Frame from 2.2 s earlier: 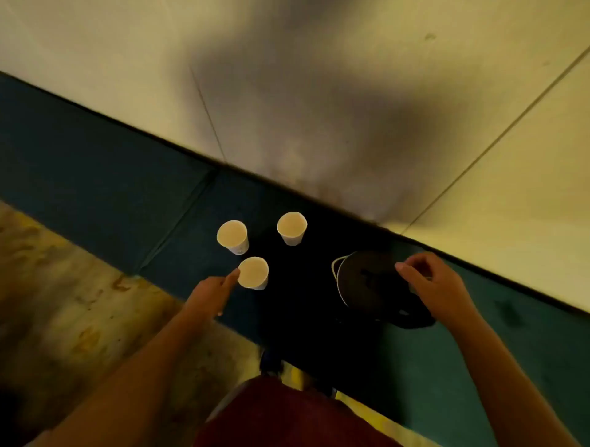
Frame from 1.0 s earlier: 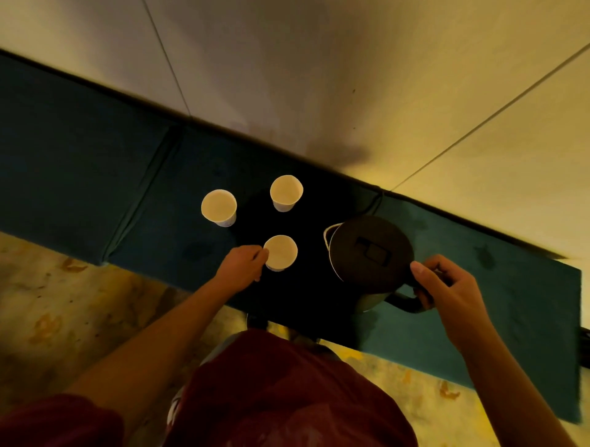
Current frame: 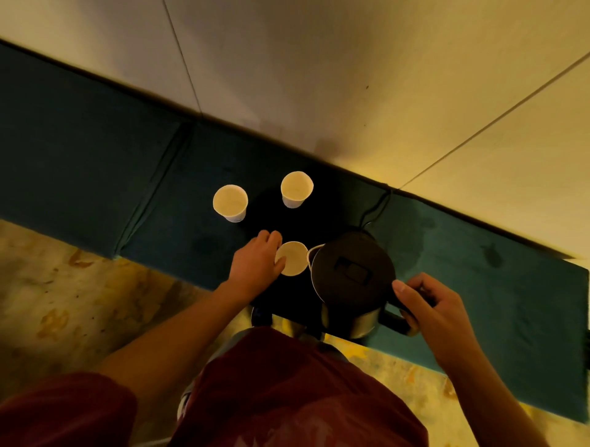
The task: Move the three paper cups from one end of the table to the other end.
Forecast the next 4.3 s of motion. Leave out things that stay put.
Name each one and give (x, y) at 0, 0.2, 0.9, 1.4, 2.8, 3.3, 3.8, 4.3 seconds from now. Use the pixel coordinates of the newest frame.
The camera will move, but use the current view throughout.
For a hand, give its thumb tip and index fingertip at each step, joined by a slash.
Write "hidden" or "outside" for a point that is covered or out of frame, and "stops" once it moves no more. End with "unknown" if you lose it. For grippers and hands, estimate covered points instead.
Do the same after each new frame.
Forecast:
white paper cup: (292, 258) (286, 257) (263, 230) (285, 238) (286, 227) (210, 390) outside outside
white paper cup: (230, 203) (230, 203) (226, 197) (252, 206) (254, 235) (183, 393) outside outside
white paper cup: (297, 189) (297, 189) (297, 189) (297, 189) (271, 194) (160, 348) outside outside
black electric kettle: (353, 280) (352, 282) (361, 280) (366, 281) (359, 275) (301, 340) outside outside
left hand: (285, 259)/(278, 246) (279, 244)/(273, 240) (259, 217)/(251, 221) (278, 228)/(270, 229) (274, 215)/(263, 218) (188, 363)/(180, 374) outside outside
right hand: (394, 285)/(401, 303) (394, 287)/(399, 304) (402, 285)/(407, 303) (406, 287)/(410, 305) (401, 276)/(412, 298) (335, 310)/(359, 325) outside outside

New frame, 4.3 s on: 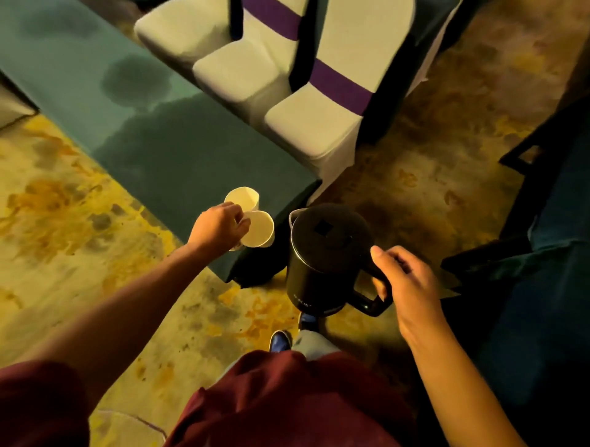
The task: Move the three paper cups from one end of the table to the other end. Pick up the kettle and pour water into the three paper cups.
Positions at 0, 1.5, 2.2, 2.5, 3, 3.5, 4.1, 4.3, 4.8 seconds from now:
white paper cup: (257, 229) (186, 160) (173, 141) (201, 171) (181, 184) (175, 174) (186, 188) stops
white paper cup: (231, 240) (182, 163) (184, 165) (183, 167) (154, 154) stops
white paper cup: (242, 201) (211, 159) stops
black electric kettle: (329, 255) (249, 169) (249, 168) (249, 168) (249, 168) (249, 168) (248, 167) (243, 163) (208, 183)
left hand: (246, 220)/(237, 227) (203, 176)/(199, 171) (176, 153)/(175, 146) (176, 159)/(183, 165) (146, 146)/(151, 155) (145, 122)/(149, 127) (185, 185)/(170, 199) stops
right hand: (374, 249)/(381, 275) (248, 183)/(246, 193) (192, 165)/(196, 158) (181, 190)/(206, 182) (166, 198)/(186, 200) (225, 161)/(231, 159) (243, 180)/(228, 202) (238, 174)/(227, 199) (215, 192)/(209, 225)

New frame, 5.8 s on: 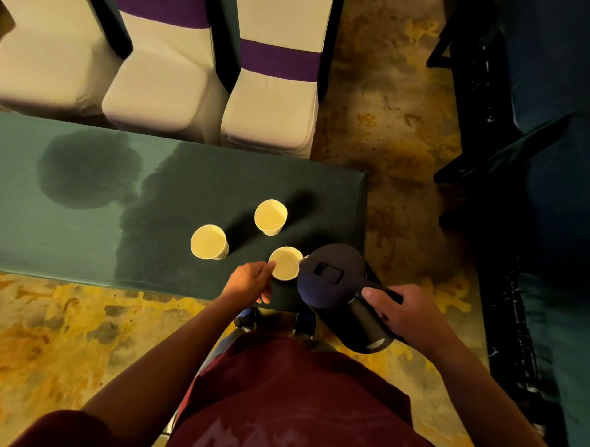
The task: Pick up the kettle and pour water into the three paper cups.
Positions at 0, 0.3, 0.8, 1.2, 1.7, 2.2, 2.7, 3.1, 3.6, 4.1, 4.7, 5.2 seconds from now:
black electric kettle: (341, 292) (340, 293) (336, 294) (335, 293) (335, 293) (334, 294) (333, 293) (332, 288) (346, 250) (326, 221) (313, 216) (310, 219)
left hand: (274, 262)/(269, 284) (274, 261)/(268, 284) (274, 261)/(268, 284) (274, 261)/(268, 283) (274, 260)/(268, 283) (274, 260)/(267, 283) (274, 261)/(269, 282) (271, 256)/(263, 283) (262, 235)/(263, 256) (259, 221)/(262, 244) (256, 217)/(260, 239) (257, 218)/(261, 238)
right hand: (365, 292)/(391, 319) (357, 293)/(387, 317) (349, 291)/(378, 315) (344, 287)/(373, 316) (343, 287)/(371, 317) (343, 287)/(370, 317) (340, 284)/(363, 311) (358, 293)/(377, 318) (378, 250)/(396, 276) (346, 217)/(370, 238) (321, 202)/(344, 224) (307, 203)/(336, 224)

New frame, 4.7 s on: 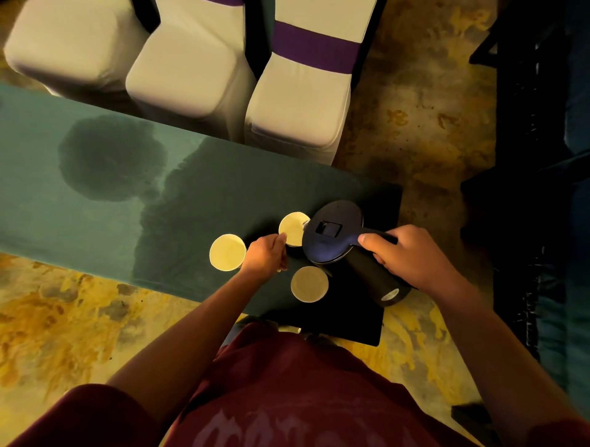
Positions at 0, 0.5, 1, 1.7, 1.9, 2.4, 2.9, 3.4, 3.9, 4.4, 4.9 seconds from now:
white paper cup: (228, 253) (228, 253) (228, 253) (228, 253) (228, 253) (228, 253) (228, 253) (228, 253) (235, 254) (229, 272) (235, 276)
black electric kettle: (348, 247) (345, 249) (345, 250) (344, 248) (344, 248) (349, 249) (366, 280) (337, 337) (239, 355) (222, 341) (221, 350)
left hand: (282, 233)/(284, 255) (283, 234)/(286, 255) (283, 234)/(286, 255) (284, 233)/(286, 255) (284, 233)/(286, 255) (284, 232)/(288, 257) (279, 262)/(285, 284) (202, 250)/(203, 240) (216, 258)/(225, 240) (209, 271)/(226, 258) (213, 271)/(228, 262)
right hand: (361, 237)/(383, 262) (347, 236)/(374, 259) (344, 235)/(369, 259) (344, 231)/(369, 257) (344, 233)/(369, 257) (362, 239)/(382, 266) (403, 277)/(419, 311) (399, 362)/(414, 380) (271, 377)/(286, 417) (238, 341)/(258, 378) (231, 330)/(239, 370)

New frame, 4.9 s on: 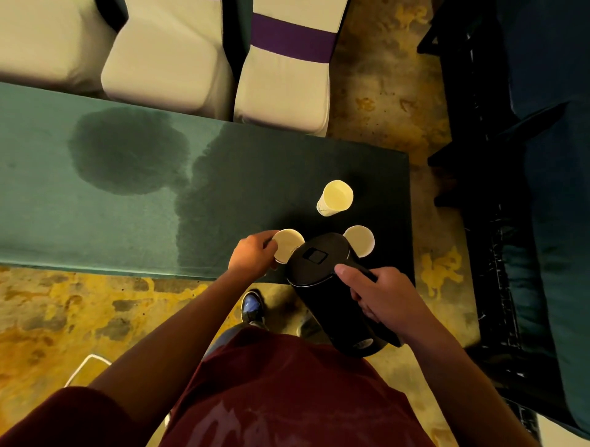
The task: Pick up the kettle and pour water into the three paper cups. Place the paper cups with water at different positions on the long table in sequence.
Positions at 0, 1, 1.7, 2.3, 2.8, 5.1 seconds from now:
white paper cup: (359, 241) (359, 241) (359, 241) (359, 241) (359, 241) (373, 244)
white paper cup: (288, 246) (288, 248) (286, 247) (300, 230) stops
black electric kettle: (334, 288) (337, 293) (331, 284) (425, 232) (442, 166) (418, 179)
left hand: (272, 241)/(280, 233) (274, 244)/(280, 235) (272, 239)/(281, 236) (284, 225)/(291, 223) (282, 229)/(288, 226) (377, 251)/(369, 241)
right hand: (341, 268)/(355, 300) (335, 269)/(353, 299) (352, 286)/(369, 316) (507, 239)/(499, 274) (488, 177)/(474, 195) (389, 229)/(372, 227)

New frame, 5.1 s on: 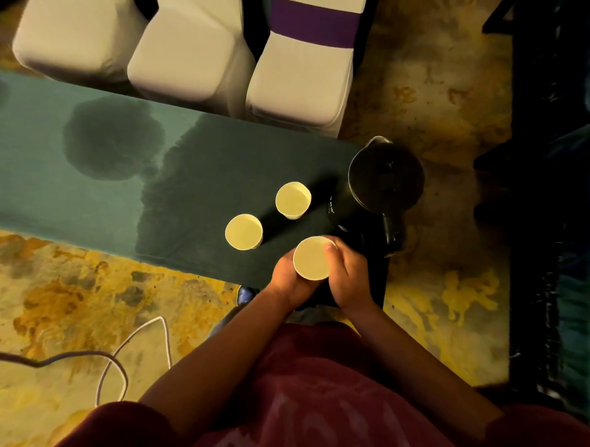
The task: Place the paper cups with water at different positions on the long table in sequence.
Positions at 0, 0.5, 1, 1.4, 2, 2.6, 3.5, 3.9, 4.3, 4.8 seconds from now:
white paper cup: (314, 258) (236, 230) (158, 169) (180, 136) (206, 127) (210, 130) stops
left hand: (326, 266)/(321, 253) (239, 216)/(254, 213) (167, 162)/(174, 160) (190, 134)/(195, 130) (209, 127)/(216, 129) (200, 156)/(217, 169) (191, 214)/(206, 225) (205, 215)/(215, 222) (224, 218)/(235, 224) (220, 223)/(232, 233)
right hand: (329, 244)/(317, 238) (249, 210)/(234, 202) (170, 150)/(161, 143) (190, 117)/(181, 115) (213, 110)/(207, 112) (221, 118)/(217, 121) (218, 186)/(218, 175) (249, 205)/(251, 194) (248, 214)/(246, 208) (252, 218)/(251, 213)

